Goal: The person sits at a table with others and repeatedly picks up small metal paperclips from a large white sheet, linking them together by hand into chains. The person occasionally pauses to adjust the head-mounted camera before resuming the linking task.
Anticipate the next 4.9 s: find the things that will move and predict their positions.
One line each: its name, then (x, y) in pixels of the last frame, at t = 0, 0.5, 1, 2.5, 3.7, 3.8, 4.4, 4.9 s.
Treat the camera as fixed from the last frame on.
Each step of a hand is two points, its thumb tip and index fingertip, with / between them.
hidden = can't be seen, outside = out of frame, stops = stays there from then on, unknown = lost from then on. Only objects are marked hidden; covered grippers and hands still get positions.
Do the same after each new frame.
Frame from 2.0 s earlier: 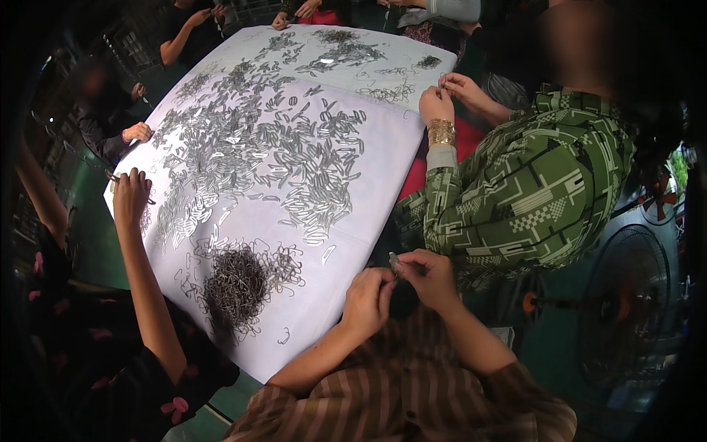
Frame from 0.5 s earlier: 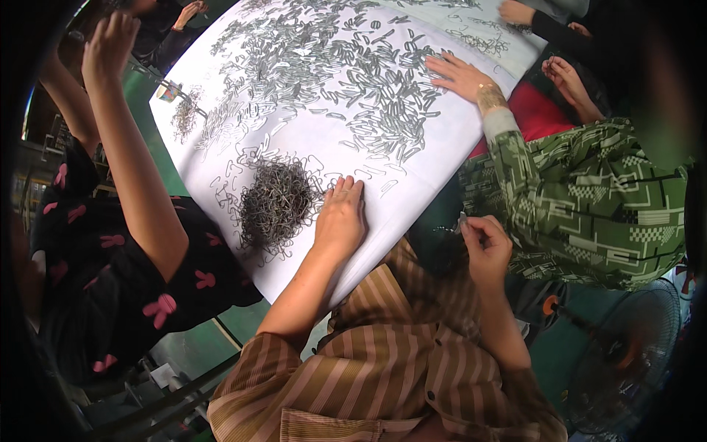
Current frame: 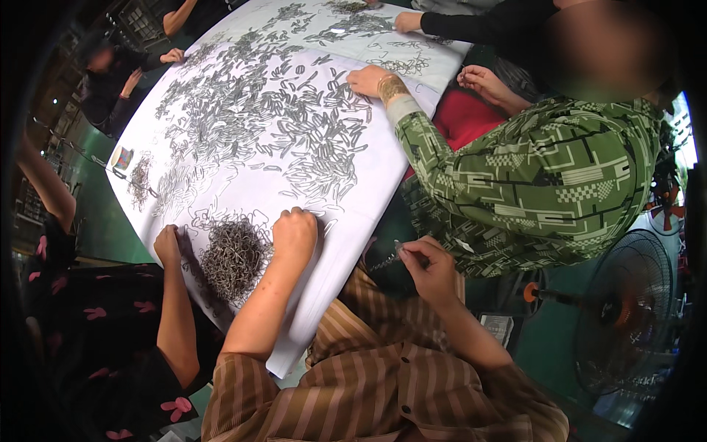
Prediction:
linked metal chain: (388, 260) (400, 251) (395, 254) (390, 245) (385, 248) stops
left hand: (305, 220)/(304, 222) (275, 210)/(272, 208) (280, 217)/(278, 218) (276, 216)/(277, 204) (274, 214)/(272, 214) (261, 215)/(259, 216) (360, 239)/(353, 235) (346, 232)/(342, 228)
right hand: (405, 250)/(407, 247) (412, 247)/(413, 243) (413, 245)/(413, 240) (405, 241)/(405, 238) (399, 247)/(399, 242) (397, 246)/(398, 242) (395, 242)/(395, 239) (391, 239)/(390, 235)

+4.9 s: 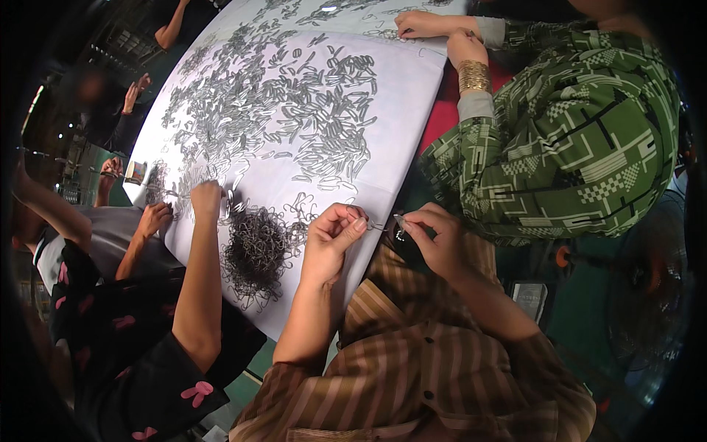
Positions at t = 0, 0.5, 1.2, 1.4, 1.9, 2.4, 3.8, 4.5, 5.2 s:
linked metal chain: (399, 233) (393, 227) (394, 232) (393, 238) (393, 245) (401, 246) (403, 231) (412, 236) (412, 239)
bent wire hook: hidden (315, 213) (387, 226) (390, 231) hidden hidden hidden hidden hidden
flat oblong metal clip: hidden hidden hidden hidden hidden (357, 174) (397, 219) (404, 215) (424, 222)
left hand: (361, 222)/(356, 218) (320, 216)/(314, 216) (386, 226)/(381, 226) (386, 229)/(381, 227) (395, 248)/(390, 248) (401, 250)/(396, 250) (403, 236)/(394, 237) (410, 237)/(402, 238) (388, 240)/(386, 236)
right hand: (408, 224)/(406, 220) (401, 225)/(400, 221) (401, 230)/(400, 226) (402, 234)/(400, 230) (351, 198)/(353, 192) (370, 186)/(362, 184) (404, 221)/(402, 216) (410, 222)/(408, 217) (427, 229)/(427, 225)

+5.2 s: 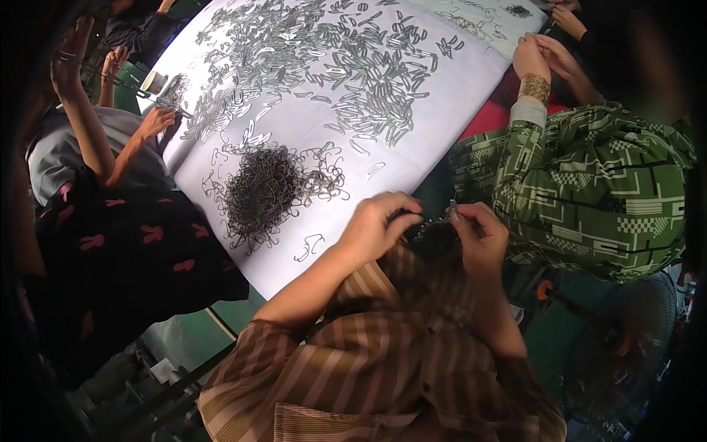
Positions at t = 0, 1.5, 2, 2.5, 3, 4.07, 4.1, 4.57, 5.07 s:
linked metal chain: (435, 221) (423, 225) (433, 238) hidden hidden (438, 223) (439, 223) (435, 221) (437, 216)
flat oblong metal clip: (452, 208) (424, 222) hidden hidden hidden hidden hidden hidden hidden
flat oblong metal clip: (376, 169) hidden hidden (375, 174) (434, 188) (442, 210) stops
left hand: (409, 215)/(408, 210) (415, 217)/(410, 215) (429, 241)/(425, 237) (429, 252)/(430, 248) (433, 234)/(428, 229) (436, 232)/(427, 227) (436, 232)/(428, 227) (379, 168)/(366, 142) (317, 166)/(319, 157)
right hand: (453, 215)/(454, 211) (432, 227)/(431, 222) (434, 210)/(430, 207) (378, 176)/(377, 171) (429, 195)/(430, 194) (442, 217)/(444, 211) (443, 217)/(445, 212) (453, 217)/(455, 213) (449, 215)/(450, 212)

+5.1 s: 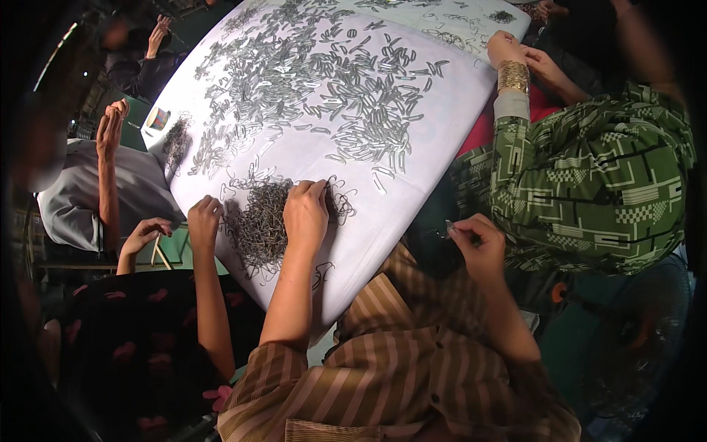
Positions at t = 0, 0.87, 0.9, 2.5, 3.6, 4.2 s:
linked metal chain: (441, 232) (435, 231) (436, 231) (423, 232) (422, 233) (437, 228)
flat oblong metal clip: (449, 225) (440, 225) (441, 225) (426, 231) hidden hidden
flat oblong metal clip: hidden hidden hidden hidden (399, 165) (440, 215)
left hand: (320, 194)/(323, 184) (348, 185)/(347, 183) (351, 186)/(350, 184) (414, 229)/(412, 225) (419, 234)/(417, 233) (430, 232)/(428, 229)
right hand: (453, 230)/(454, 227) (444, 231)/(447, 228) (444, 232)/(447, 228) (431, 237)/(433, 233) (405, 175)/(407, 171) (446, 222)/(447, 216)

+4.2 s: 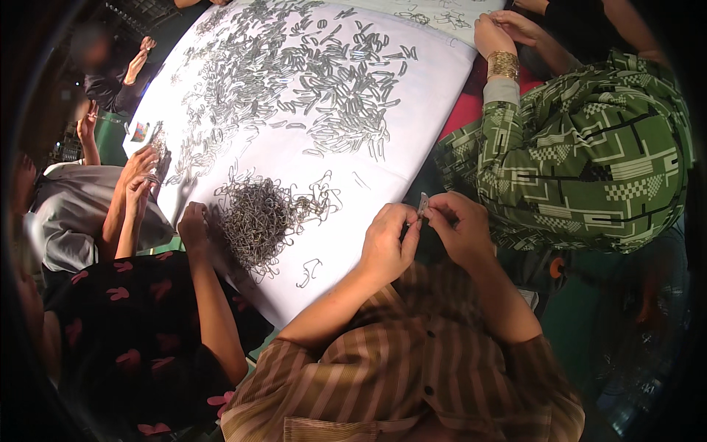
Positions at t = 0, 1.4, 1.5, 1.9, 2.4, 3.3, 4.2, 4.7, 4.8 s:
linked metal chain: (421, 218) (410, 216) (410, 216) (408, 225) (407, 231) (417, 215) (431, 216) (418, 218) (414, 218)
flat oblong metal clip: (423, 204) (411, 213) (412, 213) hidden hidden hidden hidden hidden hidden
bent wire hook: hidden (400, 203) (399, 201) (404, 221) hidden hidden hidden hidden hidden
flat oblong metal clip: hidden hidden hidden hidden (354, 129) (415, 168) (434, 200) stops
left hand: (415, 222)/(411, 219) (401, 212)/(398, 208) (399, 209)/(396, 205) (396, 217)/(395, 212) (396, 224)/(391, 220) (406, 206)/(405, 207) (423, 219)/(419, 215) (406, 210)/(406, 207) (361, 185)/(361, 186)
right hand: (429, 211)/(430, 204) (420, 222)/(423, 218) (421, 222)/(423, 218) (425, 199)/(428, 197) (363, 149)/(365, 145) (416, 178)/(411, 160) (439, 205)/(436, 187) (439, 208)/(433, 193) (439, 208)/(433, 194)

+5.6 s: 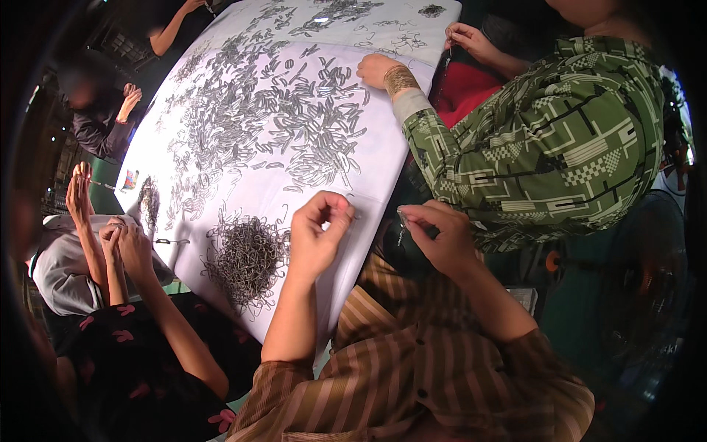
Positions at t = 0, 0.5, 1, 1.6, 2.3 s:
linked metal chain: (401, 232) (402, 226) (424, 234) (633, 316) hidden
bent wire hook: (353, 212) (392, 208) (426, 224) (686, 228) hidden
left hand: (350, 210)/(348, 209) (396, 217)/(392, 215) (425, 234)/(421, 230) (381, 223)/(374, 211) (380, 241)/(372, 229)
right hand: (411, 222)/(403, 209) (410, 232)/(408, 207) (422, 238)/(432, 228) (667, 239)/(683, 237) unknown

